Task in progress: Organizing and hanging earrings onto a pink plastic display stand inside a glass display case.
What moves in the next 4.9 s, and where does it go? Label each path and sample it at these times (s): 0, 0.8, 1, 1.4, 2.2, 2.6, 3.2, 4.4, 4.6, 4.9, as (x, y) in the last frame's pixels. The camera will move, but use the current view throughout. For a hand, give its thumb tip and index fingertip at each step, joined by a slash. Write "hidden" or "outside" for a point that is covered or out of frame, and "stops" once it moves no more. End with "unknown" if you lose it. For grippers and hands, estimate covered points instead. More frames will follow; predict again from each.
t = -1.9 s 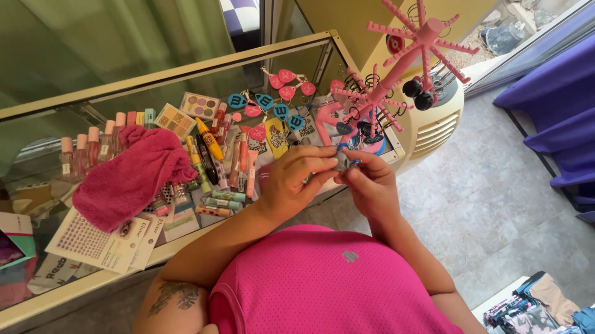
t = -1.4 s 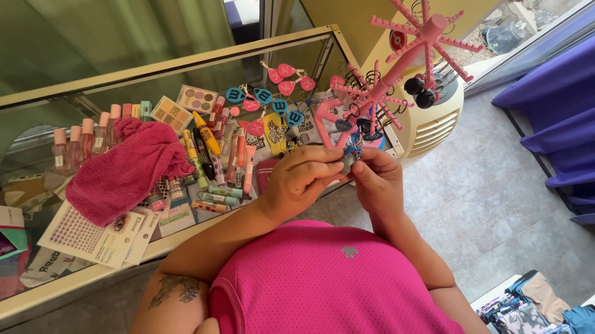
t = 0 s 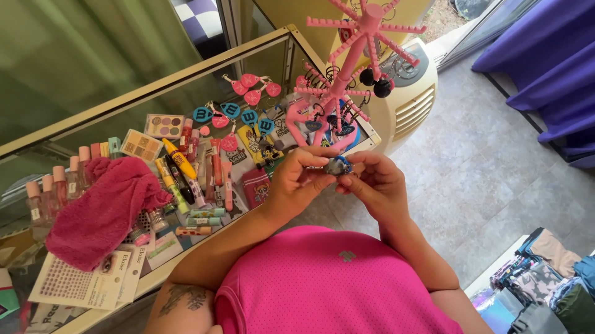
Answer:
gray and blue charm keychain bunch: (337, 166) (335, 167) (339, 170) (345, 162) (384, 168) (374, 141) (355, 107) (352, 84) stops
left hand: (334, 176)/(327, 163) (328, 175)/(324, 162) (334, 177)/(330, 162) (337, 165)/(339, 149) (371, 175)/(371, 156) (364, 147)/(360, 131) (347, 116)/(346, 100) (344, 94)/(342, 82) stops
right hand: (344, 180)/(349, 160) (369, 150)/(371, 142) (365, 143)/(363, 138) (379, 124)/(373, 128) (417, 148)/(422, 142) (412, 104)/(403, 102) (384, 56)/(381, 44) (382, 30)/(380, 20) (379, 30)/(378, 19) (376, 28)/(375, 14)

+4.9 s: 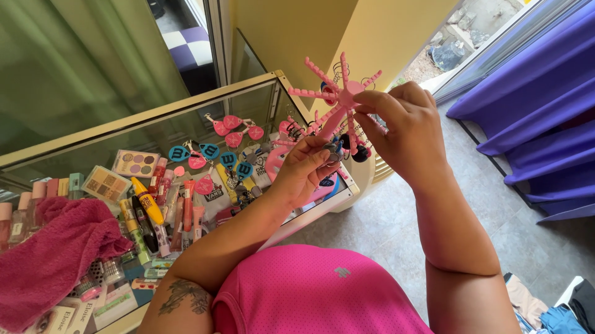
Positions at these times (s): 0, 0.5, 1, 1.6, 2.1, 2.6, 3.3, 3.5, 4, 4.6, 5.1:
left hand: (325, 153)/(323, 141) (325, 153)/(324, 142) (323, 149)/(323, 139) (325, 151)/(323, 139) (326, 154)/(324, 143) (326, 156)/(324, 144) (330, 148)/(327, 137) (330, 145)/(329, 134) (327, 147)/(326, 134) (325, 152)/(326, 131) (299, 187)/(299, 173)
right hand: (358, 111)/(357, 99) (366, 115)/(369, 108) (335, 172)/(338, 168) (373, 144)/(349, 113) (336, 173)/(338, 162) (347, 167)/(347, 163) (359, 118)/(363, 119) (357, 115)/(361, 114) (362, 122)/(364, 120) (417, 170)/(411, 168) (420, 215)/(428, 209)

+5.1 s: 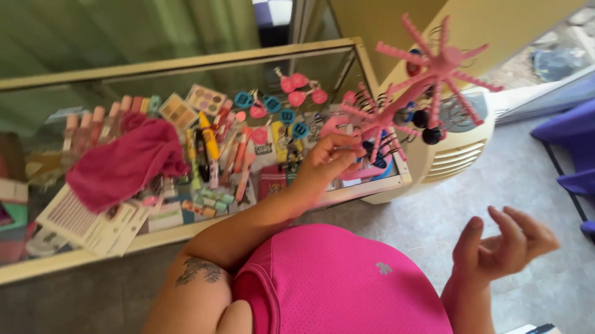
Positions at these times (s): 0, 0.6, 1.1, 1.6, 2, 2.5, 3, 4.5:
gray charm keychain with blue loop: hidden hidden hidden (268, 140) (273, 152) (273, 143) (268, 174) (260, 188)
gray charm keychain with blue loop: hidden hidden hidden (297, 149) (293, 146) (291, 136) (276, 173) (267, 192)
left hand: (353, 157)/(356, 143) (288, 155)/(293, 145) (287, 155)/(287, 144) (272, 147)/(270, 132) (276, 156)/(272, 141) (279, 152)/(273, 130) (271, 191)/(265, 161) (253, 199)/(247, 181)
right hand: (481, 217)/(492, 214) (354, 212)/(352, 199) (305, 162)/(299, 145) (301, 155)/(294, 140) (300, 150)/(289, 143) (290, 147)/(299, 128) (278, 186)/(292, 161) (258, 204)/(262, 173)

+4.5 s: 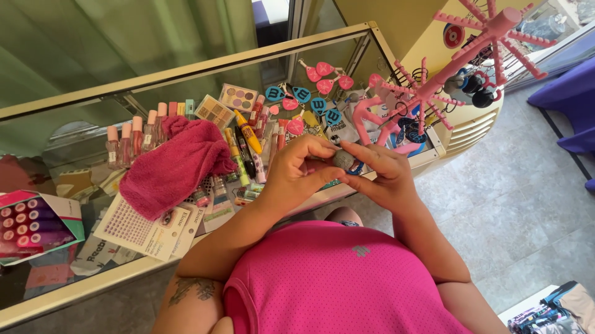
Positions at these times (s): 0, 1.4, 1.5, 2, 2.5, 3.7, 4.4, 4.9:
gray charm keychain with blue loop: (343, 160) (329, 144) (329, 147) (361, 171) (362, 180) (459, 149) (479, 143) (472, 121)
gray charm keychain with blue loop: (351, 163) (334, 146) (335, 149) (372, 169) (366, 177) (452, 151) (470, 148) (473, 149)
left hand: (340, 171)/(329, 155) (331, 153)/(326, 133) (331, 157)/(327, 136) (354, 187)/(351, 149) (359, 176)/(362, 150) (490, 155)/(496, 121) (498, 127)/(504, 101) (479, 107)/(488, 91)
right hand: (340, 177)/(345, 144) (382, 160)/(397, 125) (385, 158)/(402, 123) (384, 161)/(401, 123) (386, 170)/(417, 119) (478, 144)/(514, 105) (498, 137)/(530, 94) (501, 140)/(536, 99)

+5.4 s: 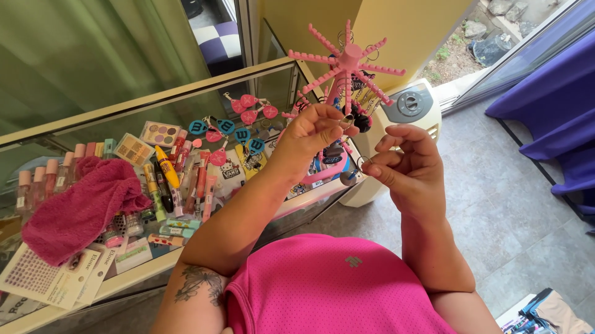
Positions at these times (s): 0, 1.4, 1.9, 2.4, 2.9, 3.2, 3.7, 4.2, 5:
gray charm keychain with blue loop: (333, 148) (334, 127) (332, 122) (334, 111) stops
gray charm keychain with blue loop: (349, 177) (350, 178) (349, 180) (353, 165) (339, 184) (326, 168) (335, 162) (329, 163) (334, 146)
left hand: (341, 131)/(343, 115) (336, 103)/(335, 103) (324, 117)/(321, 113) (319, 126)/(316, 120) (345, 173)/(346, 167) (339, 166)/(340, 163) (340, 158)/(337, 156) (348, 170)/(333, 139) (337, 158)/(333, 140)
right hand: (370, 170)/(391, 132) (374, 169)/(393, 144) (374, 170)/(393, 146) (370, 157)/(385, 136) (356, 165)/(367, 149) (355, 157)/(367, 146) (338, 160)/(346, 142) (344, 156)/(356, 141) (358, 129)/(373, 122)

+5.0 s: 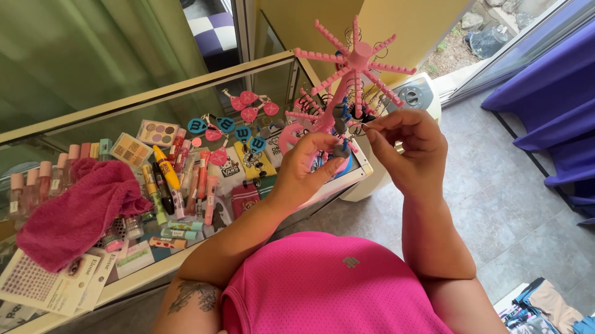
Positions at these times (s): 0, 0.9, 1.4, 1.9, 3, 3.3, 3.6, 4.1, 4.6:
gray charm keychain with blue loop: (341, 149) (341, 148) (336, 157) (329, 160) (332, 185) (340, 174) (337, 183) (334, 188) (343, 183)
left hand: (343, 161)/(339, 143) (347, 172)/(334, 138) (348, 166)/(347, 148) (337, 159)/(342, 145) (336, 165)/(356, 155) (343, 179)/(352, 146) (341, 174)/(343, 157) (349, 161)/(353, 162) (341, 159)/(346, 146)
right hand: (366, 133)/(382, 126) (365, 134)/(384, 126) (363, 146)/(382, 137) (366, 163)/(385, 159) (359, 159)/(367, 159) (363, 160)/(373, 159) (360, 164)/(376, 162) (359, 167)/(361, 155) (366, 158)/(367, 155)

